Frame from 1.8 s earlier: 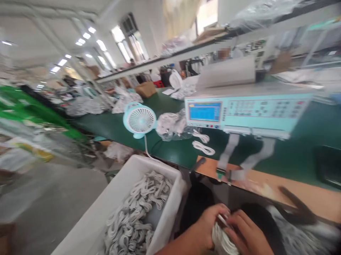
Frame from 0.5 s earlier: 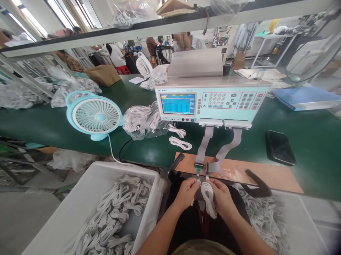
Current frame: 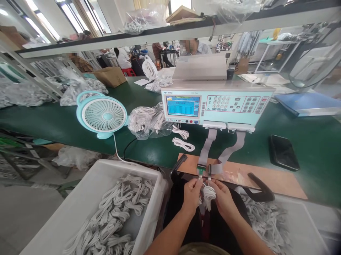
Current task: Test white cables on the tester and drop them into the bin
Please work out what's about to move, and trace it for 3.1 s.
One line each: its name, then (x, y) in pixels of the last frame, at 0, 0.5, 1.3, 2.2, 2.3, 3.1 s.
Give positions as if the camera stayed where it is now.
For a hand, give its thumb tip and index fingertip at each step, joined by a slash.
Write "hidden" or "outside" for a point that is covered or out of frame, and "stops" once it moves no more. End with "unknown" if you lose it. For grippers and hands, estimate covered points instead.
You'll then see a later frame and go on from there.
coiled white cable: (209, 196) (208, 193) (240, 216) hidden hidden hidden
coiled white cable: (199, 200) (200, 205) (201, 213) (222, 213) (218, 213) (210, 196)
left hand: (201, 178)/(204, 186) (203, 175)/(204, 183) (196, 184)/(201, 192) (218, 213)/(221, 208) (212, 205)/(212, 206) (206, 186)/(206, 187)
right hand: (209, 180)/(207, 181) (209, 180)/(206, 182) (242, 211)/(249, 219) (218, 221)/(215, 200) (223, 211)/(212, 202) (209, 181)/(207, 187)

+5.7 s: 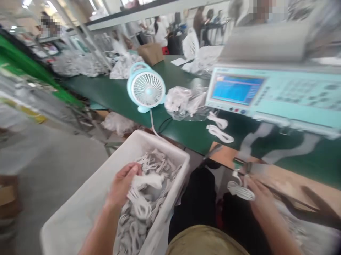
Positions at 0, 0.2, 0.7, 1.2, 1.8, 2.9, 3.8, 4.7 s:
coiled white cable: (241, 191) (246, 192) (266, 217) hidden hidden hidden hidden hidden
coiled white cable: (149, 181) (219, 211) (251, 220) (265, 226) (252, 208) (248, 194) (250, 196) (246, 189)
coiled white cable: (139, 203) (194, 214) (229, 228) (252, 253) (227, 215) (220, 199) (226, 199) (231, 194)
left hand: (140, 166)/(143, 165) (221, 179)/(222, 185) (246, 186)/(243, 196) (252, 191)/(247, 198) (243, 190)/(241, 189) (250, 191)/(249, 190) (242, 176)/(237, 185) (248, 172)/(237, 180)
right hand: (249, 178)/(243, 178) (251, 179)/(245, 180) (272, 200)/(271, 210) (291, 244)/(275, 224) (263, 202)/(256, 204) (251, 182)/(245, 185) (255, 179)/(248, 184) (254, 179)/(247, 181)

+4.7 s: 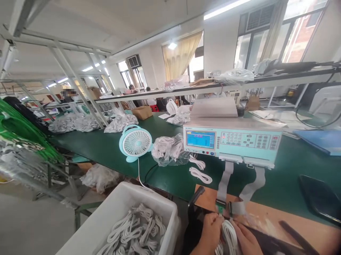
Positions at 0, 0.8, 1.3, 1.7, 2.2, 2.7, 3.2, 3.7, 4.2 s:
coiled white cable: (219, 249) hidden hidden hidden outside outside outside outside (232, 243)

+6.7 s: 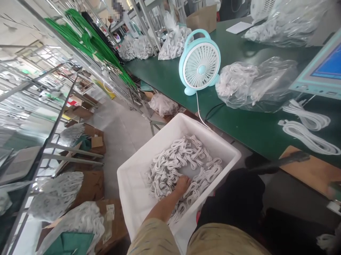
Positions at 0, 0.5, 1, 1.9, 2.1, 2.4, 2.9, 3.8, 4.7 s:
coiled white cable: hidden hidden hidden (309, 248) outside outside outside outside (297, 231)
left hand: (192, 180)/(192, 176) (196, 174)/(195, 175) unknown

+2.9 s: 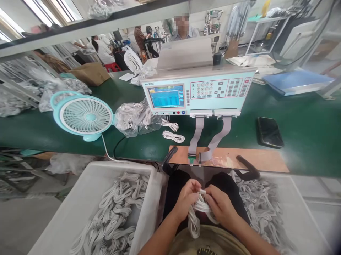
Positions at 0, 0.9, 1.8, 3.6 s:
coiled white cable: (204, 206) (198, 197) (203, 185) (200, 181)
coiled white cable: (193, 224) (194, 212) (180, 200) hidden
left hand: (200, 195)/(199, 190) (196, 180)/(197, 183) (194, 173)/(195, 180) (193, 163)/(192, 173)
right hand: (206, 195)/(205, 201) (203, 188)/(200, 192) (198, 168)/(198, 172) (198, 168)/(197, 171)

